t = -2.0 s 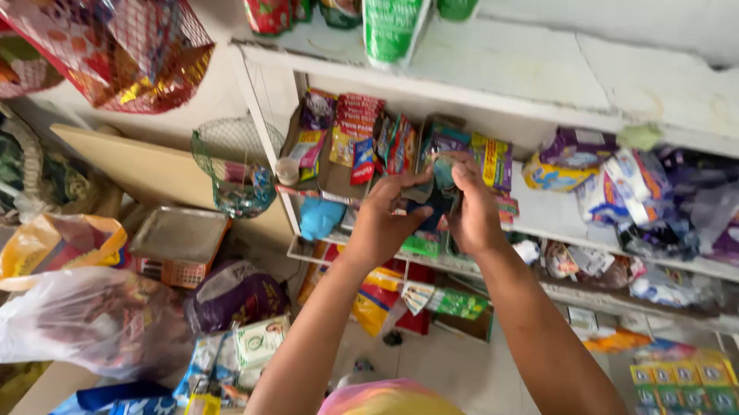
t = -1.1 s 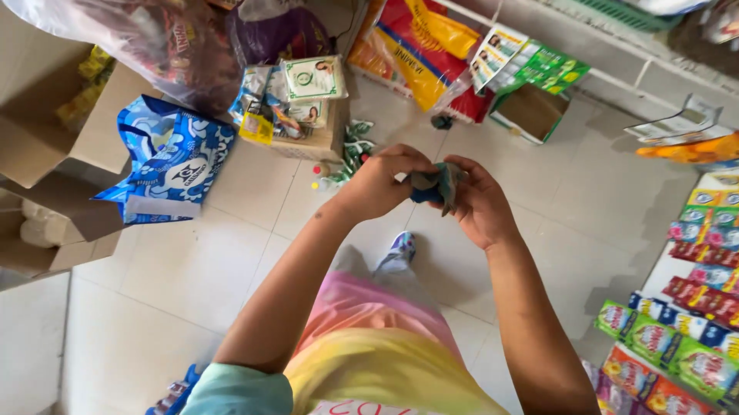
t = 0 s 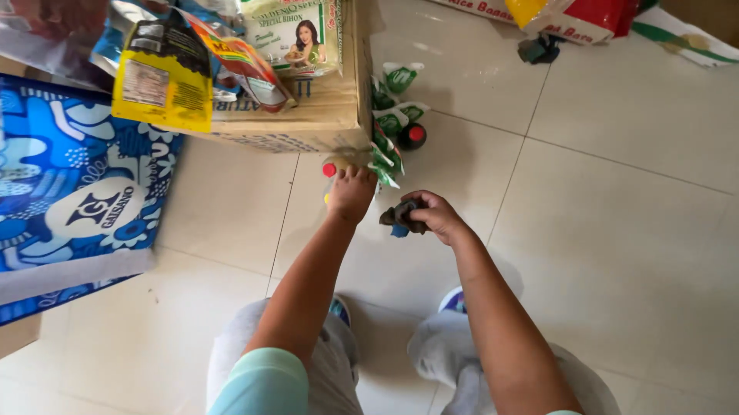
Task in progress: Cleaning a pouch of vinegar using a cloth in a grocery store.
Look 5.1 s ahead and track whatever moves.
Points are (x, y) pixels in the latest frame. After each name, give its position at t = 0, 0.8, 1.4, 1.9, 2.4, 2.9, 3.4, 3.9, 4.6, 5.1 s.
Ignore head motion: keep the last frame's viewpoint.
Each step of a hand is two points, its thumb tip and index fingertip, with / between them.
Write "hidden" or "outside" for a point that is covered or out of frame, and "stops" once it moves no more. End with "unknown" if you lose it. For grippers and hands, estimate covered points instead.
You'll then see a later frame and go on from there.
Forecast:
grey-green cleaning cloth: (403, 217) (443, 244) outside outside outside outside outside outside outside outside
green and white vinegar pouch: (383, 178) (395, 285) (478, 406) outside outside outside outside outside outside outside
left hand: (365, 188)/(368, 180) (398, 277)/(409, 281) outside outside outside outside outside outside outside outside
right hand: (410, 214)/(402, 200) (455, 239)/(439, 231) outside outside outside outside outside outside outside outside

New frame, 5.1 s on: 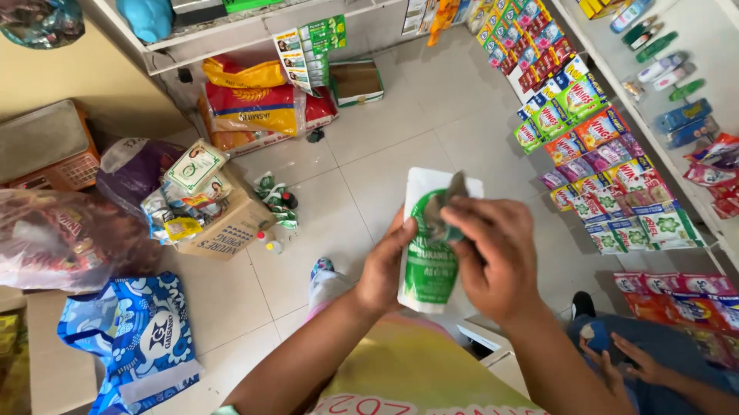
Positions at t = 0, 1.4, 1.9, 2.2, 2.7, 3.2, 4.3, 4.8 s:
grey-green cleaning cloth: (446, 213) (446, 214) (416, 265) (448, 205) (407, 281) (430, 237) (403, 264) (393, 256)
green and white vinegar pouch: (436, 239) (440, 242) (427, 223) (438, 247) (421, 231) (438, 248) (409, 223) (399, 217)
left hand: (410, 220)/(437, 192) (394, 215)/(445, 197) (378, 192)/(448, 194) (388, 218)/(447, 208) (376, 199)/(439, 196) (391, 217)/(445, 222) (362, 196)/(428, 193) (359, 190)/(418, 188)
right hand: (457, 238)/(447, 211) (436, 235)/(433, 216) (411, 296)/(401, 281) (444, 219)/(438, 200) (401, 312)/(397, 269) (423, 250)/(427, 217) (401, 288)/(399, 253) (388, 278)/(391, 242)

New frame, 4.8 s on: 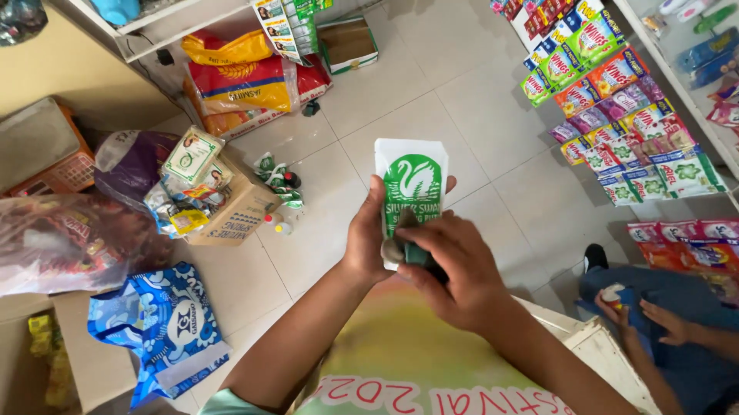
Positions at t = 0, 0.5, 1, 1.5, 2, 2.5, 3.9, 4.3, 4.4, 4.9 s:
grey-green cleaning cloth: (409, 246) (407, 219) (425, 207) (406, 216) (394, 249) (391, 239) (396, 257) (434, 209) (405, 238) (425, 215)
green and white vinegar pouch: (411, 202) (401, 221) (405, 243) (391, 237) (368, 219) (368, 227) (371, 221) (397, 248) (380, 231) (396, 247)
left hand: (367, 176)/(430, 168) (364, 189)/(420, 189) (370, 210)/(425, 210) (348, 204)/(407, 200) (325, 193)/(377, 191) (329, 199)/(384, 201) (330, 192)/(383, 194) (380, 226)/(407, 207) (363, 213)/(392, 199) (383, 227)/(405, 206)
right hand: (405, 268)/(407, 232) (397, 240)/(407, 202) (419, 218)/(429, 183) (406, 230)/(415, 199) (388, 269)/(391, 234) (388, 261)/(391, 228) (392, 281)/(396, 246) (421, 226)/(435, 192) (399, 259)/(406, 225) (416, 227)/(429, 194)

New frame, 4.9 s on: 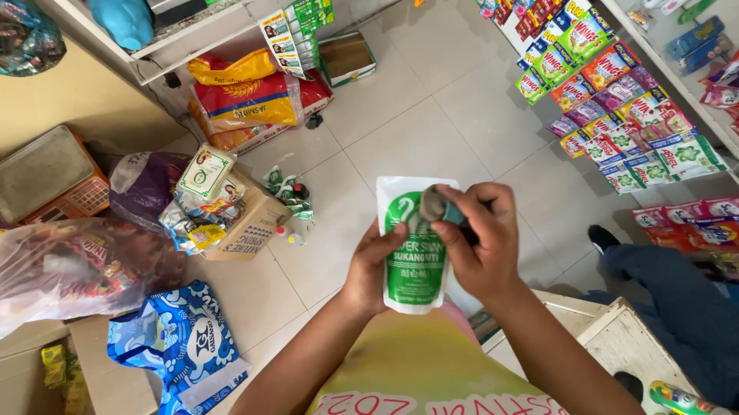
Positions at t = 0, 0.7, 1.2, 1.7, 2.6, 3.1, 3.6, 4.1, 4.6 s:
grey-green cleaning cloth: (442, 210) (432, 209) (414, 234) (397, 261) (394, 268) (402, 229) (419, 205) (389, 218) (401, 215)
green and white vinegar pouch: (416, 244) (416, 239) (411, 239) (400, 226) (404, 233) (407, 239) (411, 249) (416, 263) (412, 263)
left hand: (402, 225)/(421, 203) (393, 211)/(420, 198) (383, 212)/(416, 202) (359, 198)/(405, 199) (362, 205)/(413, 208) (366, 208)/(414, 202) (393, 230)/(411, 188) (413, 266)/(427, 235) (412, 268)/(425, 224)
right hand: (434, 222)/(444, 189) (428, 223)/(439, 190) (414, 248)/(416, 217) (391, 288)/(397, 246) (396, 294)/(391, 258) (392, 253)/(399, 218) (422, 214)/(421, 184) (391, 240)/(386, 208) (404, 237)/(396, 211)

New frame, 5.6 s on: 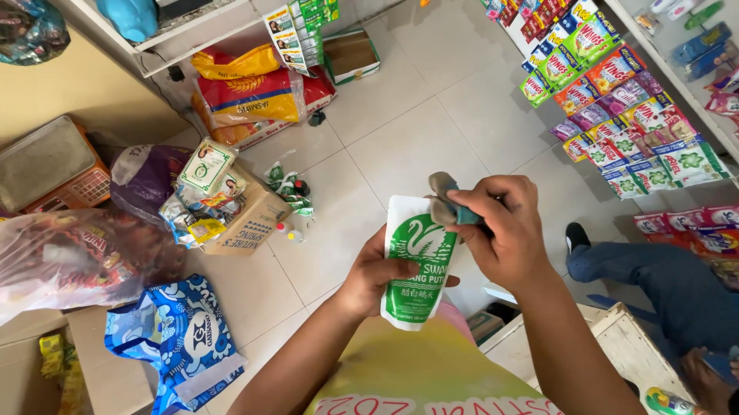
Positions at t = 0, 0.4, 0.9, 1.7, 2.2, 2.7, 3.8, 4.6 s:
grey-green cleaning cloth: (453, 204) (411, 216) (403, 232) (393, 259) (393, 291) (408, 231) (463, 196) (407, 207)
green and white vinegar pouch: (417, 262) (426, 272) (405, 235) (404, 224) (394, 225) (409, 232) (401, 231) (393, 236)
left hand: (410, 272)/(434, 216) (427, 277)/(437, 263) (363, 210)/(405, 175) (357, 184)/(407, 166) (360, 181)/(394, 161) (383, 196)/(412, 173) (360, 195)/(404, 173) (360, 200)/(406, 195)
right hand: (448, 221)/(453, 195) (413, 241)/(411, 211) (401, 256)/(403, 227) (396, 277)/(388, 249) (396, 313)/(385, 285) (408, 246)/(410, 219) (455, 204)/(468, 177) (403, 230)/(407, 206)

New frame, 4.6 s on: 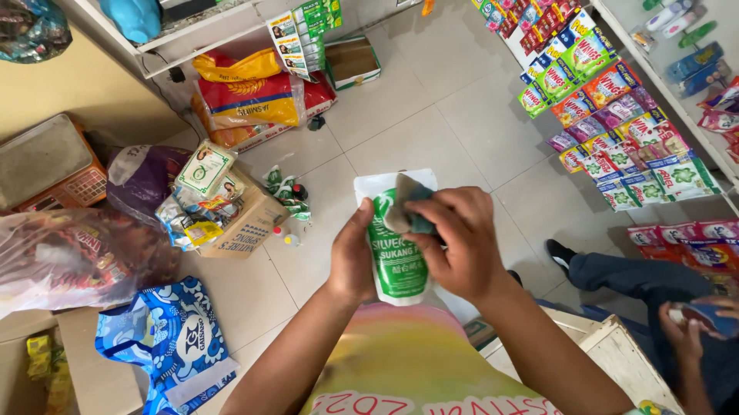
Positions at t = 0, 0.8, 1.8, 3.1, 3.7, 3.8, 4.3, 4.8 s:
grey-green cleaning cloth: (411, 209) (413, 269) (448, 239) (389, 245) (378, 272) (394, 239) (394, 268) (421, 271)
green and white vinegar pouch: (396, 237) (383, 216) (415, 207) (404, 219) (397, 217) (404, 220) (390, 209) (393, 217)
left hand: (363, 201)/(409, 198) (338, 181)/(398, 166) (412, 211)/(394, 190) (360, 203)/(423, 206) (365, 199)/(402, 199) (369, 206)/(408, 200) (357, 188)/(406, 187) (365, 214)/(415, 176)
right hand: (406, 232)/(412, 207) (403, 291)/(408, 260) (435, 239)/(455, 224) (395, 275)/(387, 250) (386, 300)/(379, 277) (398, 271)/(393, 247) (401, 289)/(399, 268) (409, 295)/(416, 257)

